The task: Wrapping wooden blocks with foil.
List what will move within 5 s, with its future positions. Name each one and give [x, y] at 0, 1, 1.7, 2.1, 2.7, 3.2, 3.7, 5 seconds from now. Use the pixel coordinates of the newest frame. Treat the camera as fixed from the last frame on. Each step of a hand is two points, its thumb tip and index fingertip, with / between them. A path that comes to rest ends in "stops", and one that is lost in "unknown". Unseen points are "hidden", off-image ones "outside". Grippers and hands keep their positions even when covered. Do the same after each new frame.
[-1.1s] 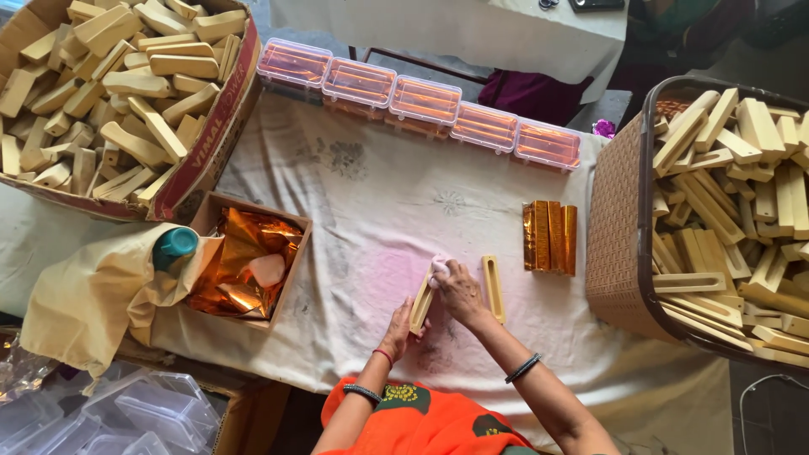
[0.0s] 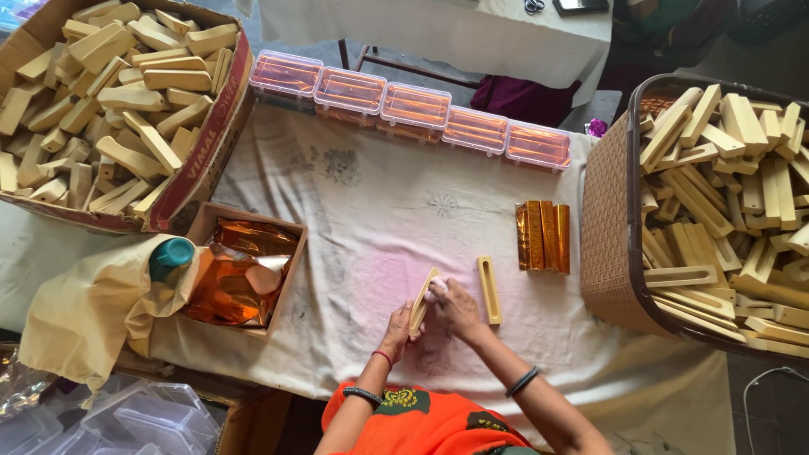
small pinkish-white cloth: [437, 287] [434, 272] [435, 301] [430, 309] [425, 292] [426, 300] [430, 300] [422, 313]
right hand: [434, 302]/[429, 287] [432, 281]/[430, 267] [432, 320]/[428, 300] [426, 325]/[423, 303] [423, 310]/[418, 288] [427, 315]/[425, 302] [428, 320]/[424, 300] [421, 333]/[413, 324]

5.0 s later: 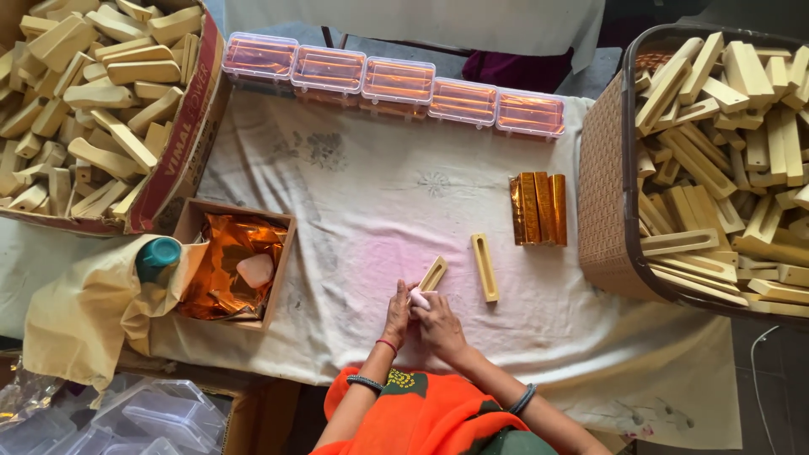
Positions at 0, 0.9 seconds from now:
slotted wooden block: [426, 283] [407, 269]
small pinkish-white cloth: [418, 298] [409, 254]
right hand: [419, 319]/[410, 311] [412, 273]/[405, 260]

